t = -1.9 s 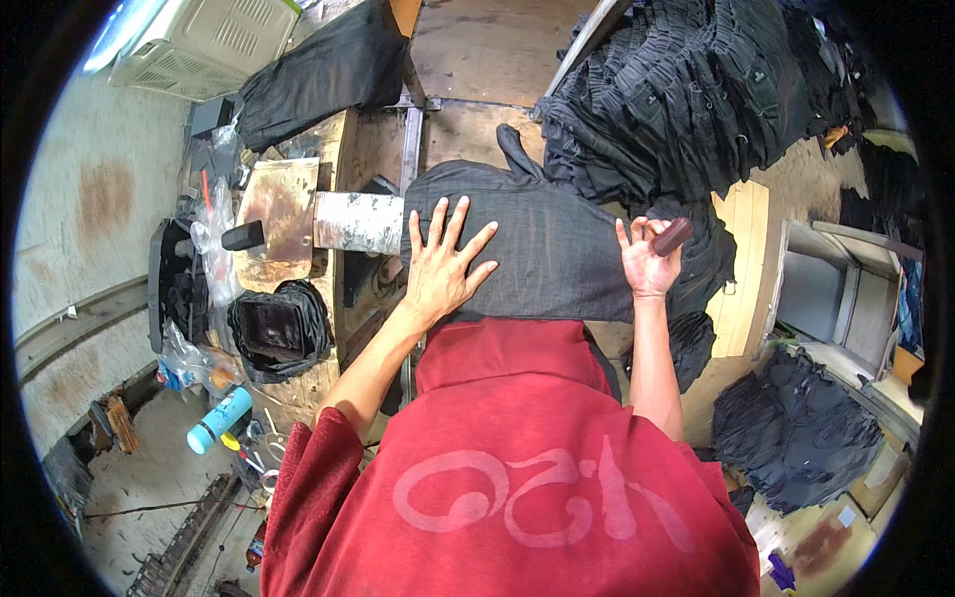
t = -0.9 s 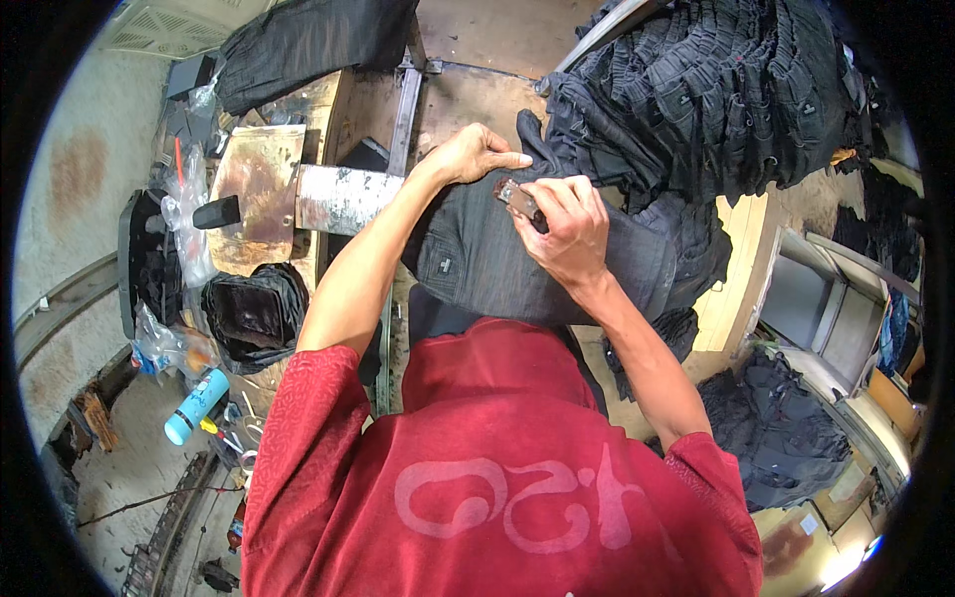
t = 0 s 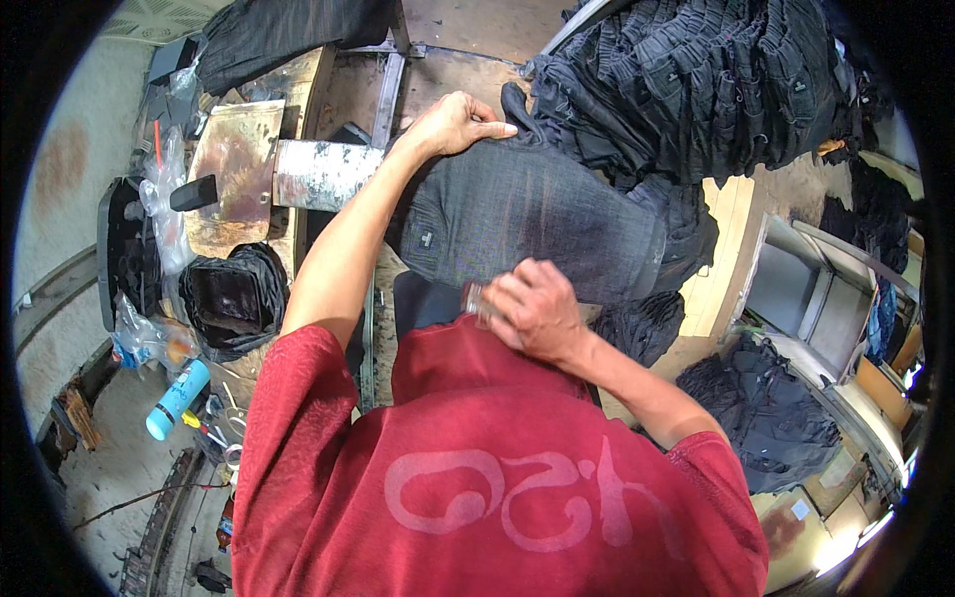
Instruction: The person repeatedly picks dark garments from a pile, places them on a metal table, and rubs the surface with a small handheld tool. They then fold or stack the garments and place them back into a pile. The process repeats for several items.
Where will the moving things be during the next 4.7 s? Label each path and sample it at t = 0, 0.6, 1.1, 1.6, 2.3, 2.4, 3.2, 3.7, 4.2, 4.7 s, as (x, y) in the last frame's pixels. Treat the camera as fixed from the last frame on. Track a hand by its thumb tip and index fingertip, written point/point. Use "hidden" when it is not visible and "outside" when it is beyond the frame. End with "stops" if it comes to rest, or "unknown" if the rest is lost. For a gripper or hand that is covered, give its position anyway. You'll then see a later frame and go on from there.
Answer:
small brown rubbing block: (480, 301) (517, 225) (560, 167) (577, 169) (534, 211) (457, 184) (248, 186) (248, 186) hidden hidden
black shorts: (522, 221) (512, 222) (521, 222) (525, 226) (496, 223) (496, 223) (508, 224) (537, 214) (620, 250) (711, 379)
left hand: (511, 135)/(494, 136) (509, 132)/(489, 135) (504, 130)/(483, 134) (503, 129)/(482, 132) (381, 319)/(359, 320) (396, 321)/(373, 319) (445, 300)/(447, 256) (394, 137)/(392, 130) (558, 243)/(543, 205) (717, 383)/(729, 363)
right hand: (495, 316)/(495, 292) (523, 247)/(532, 232) (548, 194)/(563, 181) (562, 190)/(577, 176) (531, 212)/(531, 197) (456, 187)/(458, 155) (604, 204)/(607, 216) (603, 286)/(619, 287) (648, 306)/(646, 303) (557, 409)/(553, 408)

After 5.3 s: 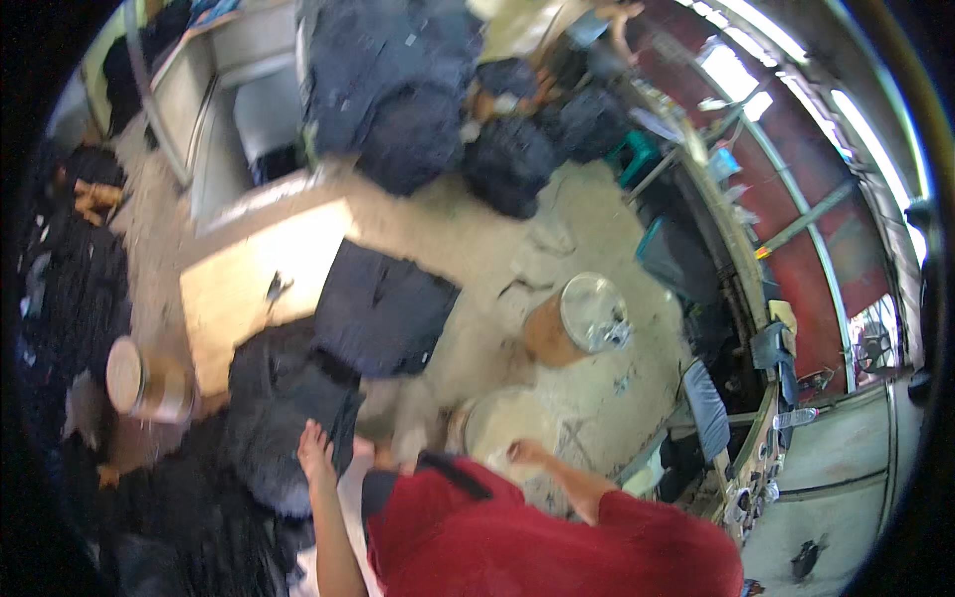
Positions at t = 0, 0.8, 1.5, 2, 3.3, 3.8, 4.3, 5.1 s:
black shorts: (286, 418) (286, 418) (286, 418) (286, 418) (424, 323) (397, 315) hidden hidden
black shorts: hidden hidden hidden hidden (288, 450) (292, 458) (306, 381) (343, 349)
left hand: (307, 421)/(309, 420) (297, 490)/(302, 491) (324, 487)/(326, 490) (318, 496)/(323, 509) (283, 488)/(297, 506) (307, 533)/(314, 529) (362, 391)/(339, 367) (282, 484)/(282, 491)
right hand: (510, 460)/(508, 456) (445, 404)/(445, 395) (537, 107)/(543, 101) (402, 317)/(408, 320) (376, 291)/(380, 282) (357, 284)/(355, 251) (329, 344)/(333, 333) (340, 305)/(355, 297)

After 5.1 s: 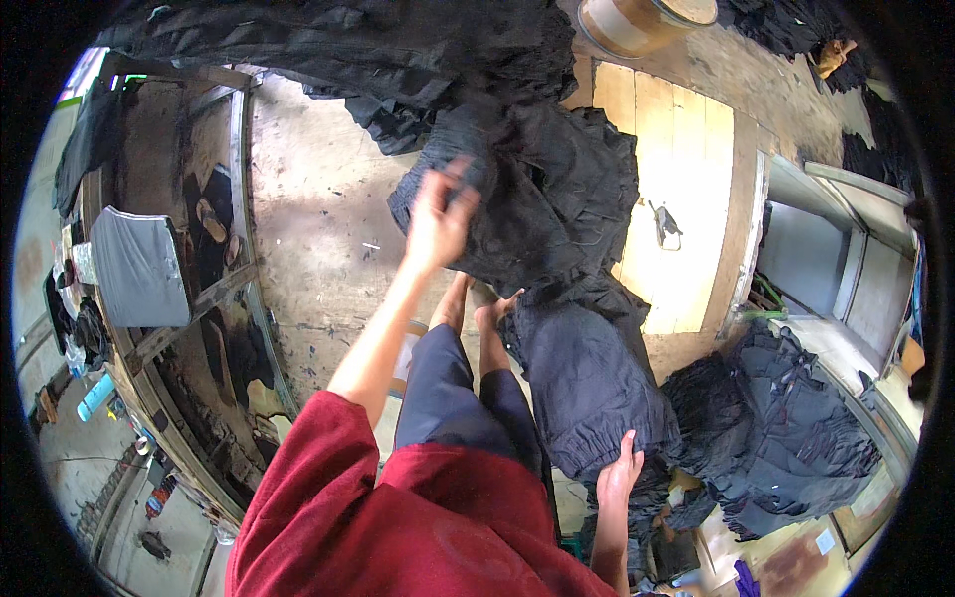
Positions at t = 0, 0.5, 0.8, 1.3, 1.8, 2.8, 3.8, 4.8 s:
black shorts: (515, 194) (578, 372) (577, 399) (579, 399) (598, 393) hidden hidden hidden
black shorts with drawstring: hidden (511, 193) (513, 199) (492, 194) (544, 255) (669, 463) hidden hidden
black shorts: hidden hidden hidden hidden (467, 196) (526, 207) (592, 371) hidden
black shorts: hidden hidden hidden hidden hidden hidden (536, 207) (603, 281)
left hand: (467, 200)/(454, 194) (494, 266)/(468, 253) (437, 222)/(406, 230) (374, 164)/(370, 167) (520, 338)/(561, 306) (430, 219)/(391, 240) (550, 326)/(545, 311) (586, 375)/(624, 373)
right hand: (634, 433)/(628, 434) (624, 431)/(624, 418) (624, 451)/(620, 441) (605, 465)/(621, 449) (623, 425)/(631, 415) (661, 478)/(668, 482) (630, 413)/(632, 398) (646, 414)/(648, 388)

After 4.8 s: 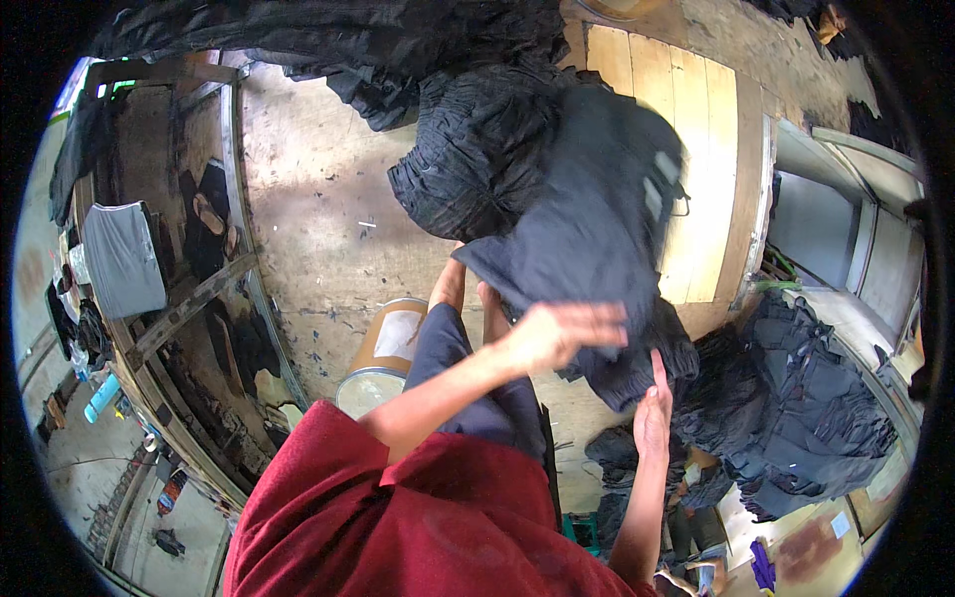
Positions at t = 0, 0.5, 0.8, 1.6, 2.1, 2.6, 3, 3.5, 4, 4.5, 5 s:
black shorts: (589, 231) (621, 367) (625, 376) hidden hidden hidden hidden hidden hidden hidden hidden
black shorts: (470, 149) (470, 149) (531, 165) (583, 364) hidden hidden hidden hidden hidden hidden hidden
black shorts: hidden hidden hidden (517, 163) (596, 352) hidden hidden hidden hidden hidden hidden
black shorts: hidden hidden hidden hidden (518, 162) (605, 321) (627, 423) (638, 379) hidden hidden hidden
black shorts: hidden hidden hidden hidden hidden (543, 162) (518, 161) (529, 162) (616, 286) (624, 332) hidden
black shorts: hidden hidden hidden hidden hidden hidden hidden hidden (525, 154) (519, 161) (591, 270)
left hand: (577, 339)/(620, 335) (380, 186)/(373, 204) (401, 189)/(381, 196) (423, 185)/(383, 207) (426, 180)/(379, 196) (560, 441)/(589, 411) (431, 186)/(385, 204) (438, 178)/(429, 188) (522, 245)/(505, 226) (406, 144)/(398, 145) (553, 345)/(595, 324)
right hand: (649, 384)/(651, 355) (675, 439)/(668, 433) (653, 423)/(647, 418) (614, 426)/(611, 420) (614, 418)/(612, 417) (609, 376)/(612, 374) (676, 497)/(662, 493) (605, 386)/(629, 388) (624, 331)/(663, 325) (619, 400)/(615, 388) (611, 366)/(616, 346)

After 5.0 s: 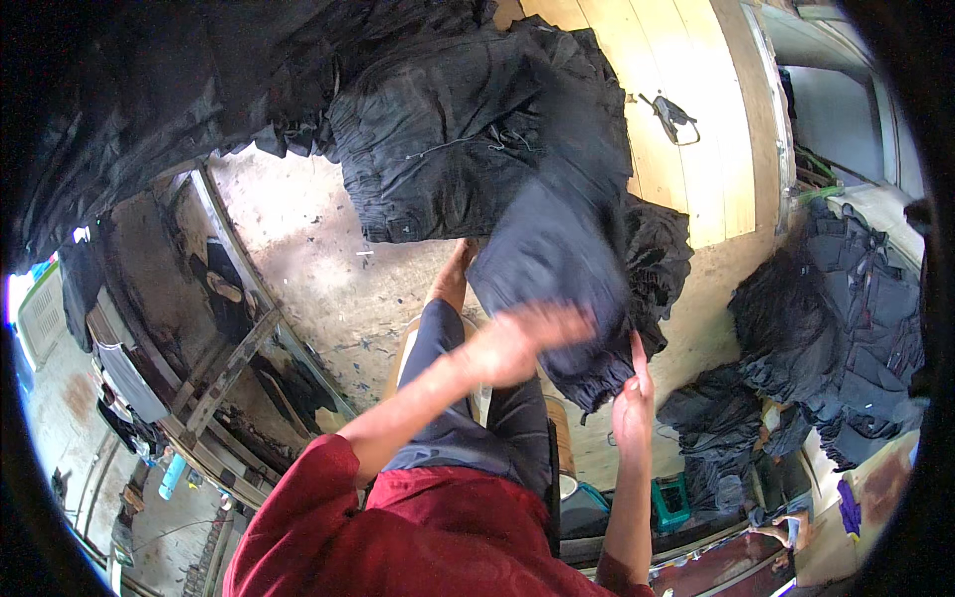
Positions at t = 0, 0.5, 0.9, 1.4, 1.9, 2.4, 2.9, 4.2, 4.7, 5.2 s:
black shorts: (564, 261) (601, 337) (594, 337) hidden hidden hidden hidden hidden hidden hidden
black shorts with drawstring: (440, 142) (467, 146) (469, 153) (585, 322) (590, 327) hidden hidden hidden hidden hidden
black shorts: hidden hidden hidden (469, 146) (472, 151) (594, 313) (597, 336) hidden hidden hidden
black shorts: hidden hidden hidden hidden hidden (479, 147) (488, 145) (697, 406) (680, 361) hidden
black shorts: hidden hidden hidden hidden hidden hidden hidden (450, 164) (459, 159) (422, 164)
left hand: (542, 358)/(586, 324) (381, 215)/(369, 243) (423, 200)/(414, 197) (507, 265)/(487, 243) (386, 161)/(371, 153) (579, 438)/(613, 418) (434, 164)/(411, 188) (341, 244)/(342, 246) (360, 240)/(364, 249) (387, 234)/(371, 239)
right hand: (619, 370)/(628, 338) (650, 406)/(654, 394) (644, 396)/(650, 387) (638, 389)/(629, 377) (632, 393)/(636, 382) (639, 381)/(638, 369) (635, 394)/(643, 383) (755, 502)/(743, 500) (656, 364)/(677, 360) (542, 322)/(554, 280)

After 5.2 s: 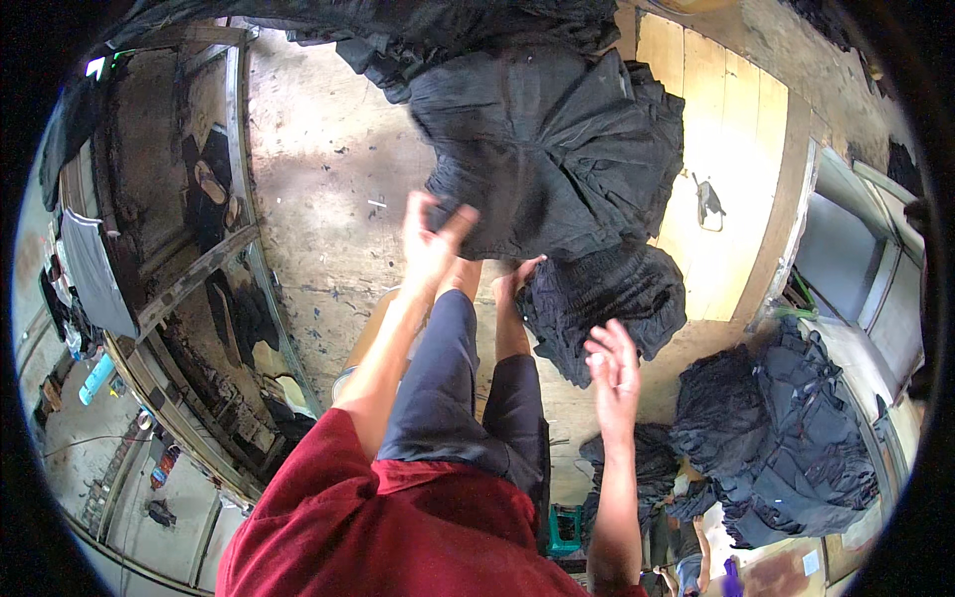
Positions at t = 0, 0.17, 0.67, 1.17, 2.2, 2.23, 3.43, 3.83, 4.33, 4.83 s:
black shorts: (534, 161) (597, 271) (616, 396) (609, 397) (660, 476) (663, 479) hidden hidden hidden hidden
black shorts: hidden (509, 151) (552, 157) (595, 174) (614, 311) (614, 311) hidden hidden hidden hidden
black shorts: hidden hidden hidden (513, 182) (534, 159) (535, 160) (609, 376) (599, 374) hidden hidden
black shorts: hidden hidden hidden hidden hidden hidden (550, 163) (544, 162) (620, 349) (603, 372)
black shorts: hidden hidden hidden hidden hidden hidden hidden hidden (574, 167) (545, 159)
left hand: (467, 211)/(444, 208) (556, 362)/(568, 352) (455, 185)/(415, 206) (577, 261)/(588, 239) (423, 166)/(410, 173) (419, 165)/(408, 171) (453, 188)/(438, 190) (432, 171)/(426, 166) (557, 320)/(554, 302) (424, 164)/(418, 167)
right hand: (593, 354)/(611, 321) (633, 381)/(663, 339) (647, 469)/(657, 456) (650, 459)/(654, 445) (683, 534)/(672, 526) (684, 530)/(675, 526) (637, 431)/(673, 421) (635, 423)/(644, 404) (629, 414)/(625, 414) (612, 433)/(611, 428)

